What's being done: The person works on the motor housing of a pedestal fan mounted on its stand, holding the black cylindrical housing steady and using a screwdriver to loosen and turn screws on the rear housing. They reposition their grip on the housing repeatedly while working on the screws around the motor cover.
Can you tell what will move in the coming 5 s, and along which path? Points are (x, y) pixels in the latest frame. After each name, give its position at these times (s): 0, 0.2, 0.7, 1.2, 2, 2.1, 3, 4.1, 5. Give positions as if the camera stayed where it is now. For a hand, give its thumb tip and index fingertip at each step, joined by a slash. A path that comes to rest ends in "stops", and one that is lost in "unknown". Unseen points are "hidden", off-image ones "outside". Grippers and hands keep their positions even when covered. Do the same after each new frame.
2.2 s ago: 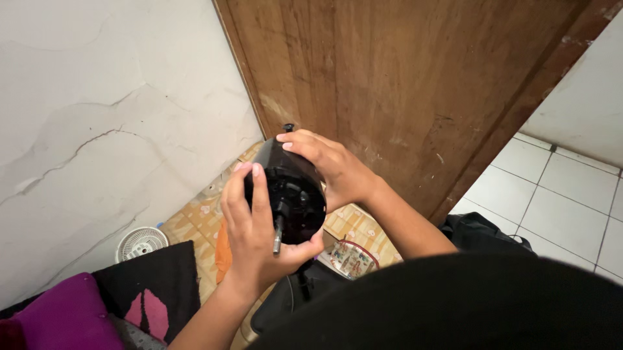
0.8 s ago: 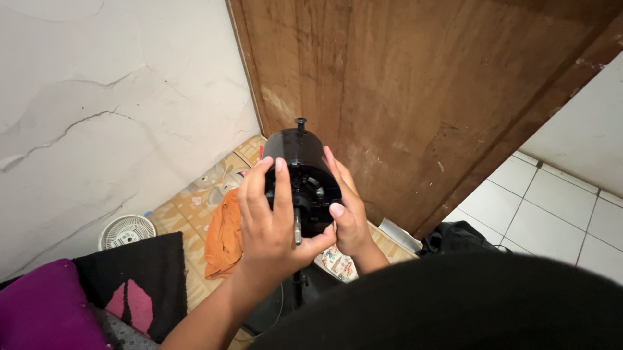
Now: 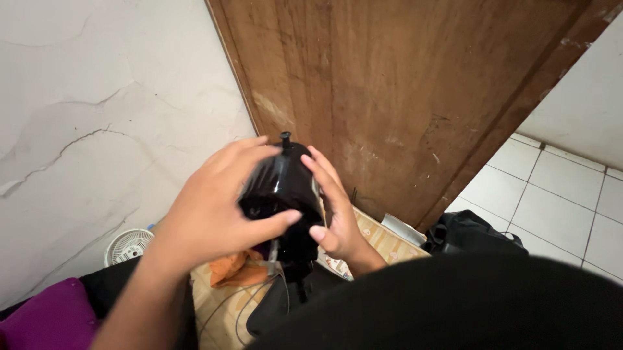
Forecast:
black pedestal fan motor housing: (282, 190) (288, 196) (288, 194) (289, 193) (302, 186) (303, 187) (318, 186) (307, 187) (291, 186)
left hand: (285, 223)/(269, 156) (303, 233)/(300, 152) (299, 235)/(290, 164) (305, 229)/(285, 163) (297, 198)/(289, 168) (301, 199)/(290, 173) (292, 220)/(279, 178) (278, 219)/(265, 179) (314, 240)/(302, 203)
right hand: (312, 230)/(305, 158) (306, 237)/(302, 162) (314, 246)/(298, 154) (316, 239)/(295, 153) (319, 205)/(320, 146) (317, 207)/(319, 150) (341, 188)/(329, 140) (334, 241)/(330, 143) (319, 241)/(314, 147)

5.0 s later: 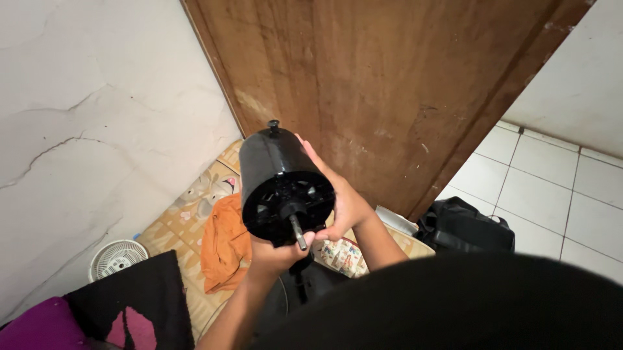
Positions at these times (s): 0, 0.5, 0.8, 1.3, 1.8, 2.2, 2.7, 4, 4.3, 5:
black pedestal fan motor housing: (282, 185) (267, 180) (270, 185) (269, 190) (254, 179) (243, 195) (245, 191) (302, 175) (297, 166) (315, 189)
left hand: (309, 238)/(295, 202) (299, 226)/(280, 195) (308, 232)/(288, 204) (304, 238)/(292, 211) (258, 238)/(258, 189) (241, 227)/(250, 180) (234, 217)/(247, 174) (320, 235)/(311, 200) (314, 221)/(287, 185) (305, 246)/(297, 216)
right hand: (316, 239)/(304, 143) (307, 225)/(298, 176) (314, 233)/(317, 220) (318, 236)/(316, 224) (283, 242)/(306, 148) (241, 259)/(310, 164) (211, 254)/(316, 183) (325, 233)/(316, 183) (325, 217)/(326, 177) (332, 252)/(337, 226)

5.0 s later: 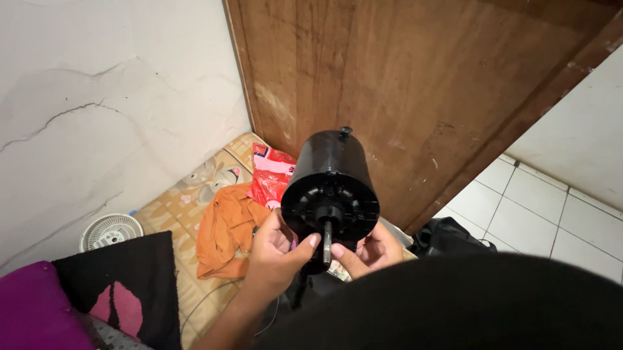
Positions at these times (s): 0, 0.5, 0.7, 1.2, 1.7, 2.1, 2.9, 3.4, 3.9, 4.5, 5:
black pedestal fan motor housing: (330, 187) (320, 174) (320, 173) (324, 170) (322, 168) (321, 168) (323, 175) (327, 176) (329, 175) (336, 177) (335, 174)
left hand: (315, 239)/(310, 209) (304, 218)/(291, 212) (305, 216)/(292, 207) (320, 224)/(311, 162) (330, 224)/(329, 192) (313, 219)/(321, 187) (313, 224)/(318, 172) (320, 226)/(326, 184) (318, 221)/(305, 152) (344, 228)/(342, 203) (345, 226)/(336, 191)
right hand: (338, 249)/(345, 225) (332, 240)/(348, 230) (332, 240)/(347, 231) (344, 231)/(360, 163) (337, 225)/(338, 177) (331, 221)/(341, 227) (334, 237)/(345, 214) (338, 234)/(338, 191) (343, 230)/(343, 189) (345, 233)/(344, 185) (345, 229)/(343, 182)

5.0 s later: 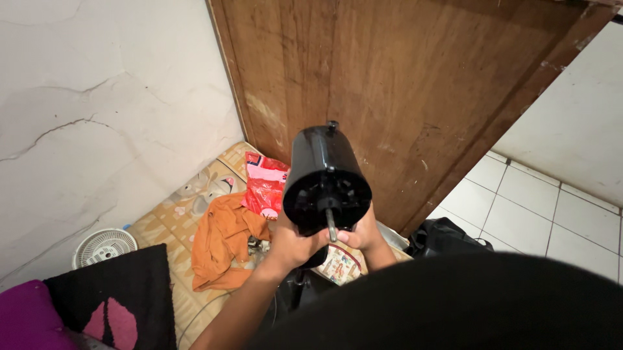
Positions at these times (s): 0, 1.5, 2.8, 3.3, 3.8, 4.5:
black pedestal fan motor housing: (326, 179) (272, 192) (172, 214) (187, 181) (178, 155) (179, 163)
left hand: (337, 231)/(327, 196) (270, 267)/(206, 165) (87, 238)/(114, 205) (202, 231)/(102, 202) (190, 196)/(116, 157) (164, 179)/(129, 130)
right hand: (338, 234)/(335, 186) (292, 234)/(304, 150) (180, 200)/(195, 143) (195, 159)/(202, 129) (176, 144)/(195, 97) (184, 209)/(160, 129)

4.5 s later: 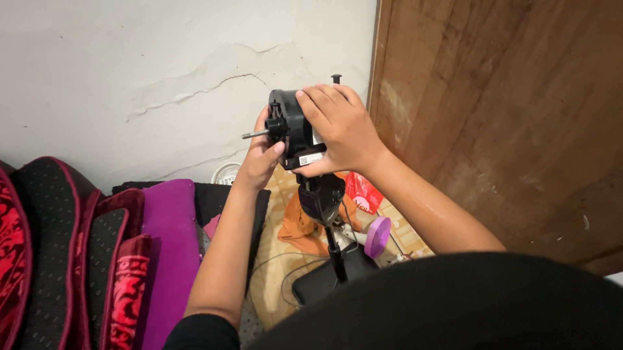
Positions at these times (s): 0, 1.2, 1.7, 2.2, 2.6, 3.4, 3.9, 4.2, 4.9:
black pedestal fan motor housing: (304, 126) (309, 128) (311, 127) (304, 124) (305, 130) (347, 145) (380, 163) (395, 159) (394, 156)
left hand: (289, 136)/(278, 89) (302, 161)/(275, 127) (280, 167)/(276, 114) (294, 162)/(277, 81) (301, 175)/(278, 89) (337, 192)/(310, 128) (359, 211)/(366, 119) (384, 204)/(371, 118) (392, 206)/(369, 125)
right hand: (294, 167)/(300, 93) (305, 167)/(317, 94) (304, 166)/(321, 94) (298, 165)/(312, 90) (304, 172)/(316, 97) (345, 203)/(377, 115) (367, 215)/(431, 146) (390, 212)/(446, 142) (405, 215)/(417, 130)

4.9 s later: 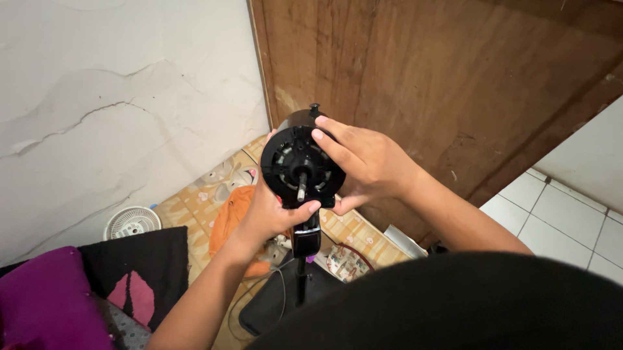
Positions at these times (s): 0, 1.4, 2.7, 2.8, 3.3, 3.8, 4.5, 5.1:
black pedestal fan motor housing: (305, 160) (325, 167) (321, 159) (321, 158) (312, 169) (314, 175) (312, 173) (308, 167)
left hand: (315, 206)/(273, 135) (302, 219)/(291, 193) (295, 206)/(298, 211) (294, 208)/(298, 211) (314, 217)/(260, 151) (313, 224)/(330, 141) (315, 220)/(332, 144) (318, 216)/(305, 131)
right hand: (328, 212)/(318, 133) (340, 217)/(357, 158) (342, 212)/(341, 209) (342, 213)/(341, 209) (333, 215)/(363, 176) (328, 224)/(316, 137) (319, 218)/(329, 137) (326, 215)/(327, 133)

